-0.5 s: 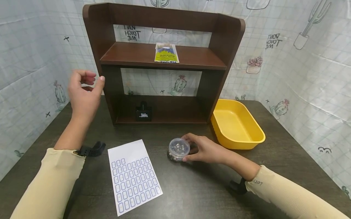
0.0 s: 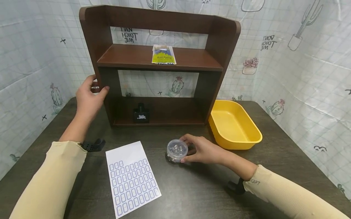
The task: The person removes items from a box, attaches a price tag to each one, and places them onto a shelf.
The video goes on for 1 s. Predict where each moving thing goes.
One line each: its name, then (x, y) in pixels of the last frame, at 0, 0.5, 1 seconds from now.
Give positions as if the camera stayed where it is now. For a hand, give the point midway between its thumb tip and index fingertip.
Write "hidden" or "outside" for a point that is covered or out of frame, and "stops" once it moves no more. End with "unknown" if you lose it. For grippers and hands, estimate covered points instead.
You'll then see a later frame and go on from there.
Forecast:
small clear round plastic container: (177, 151) (178, 141) (180, 115)
right hand: (186, 151) (187, 142) (189, 116)

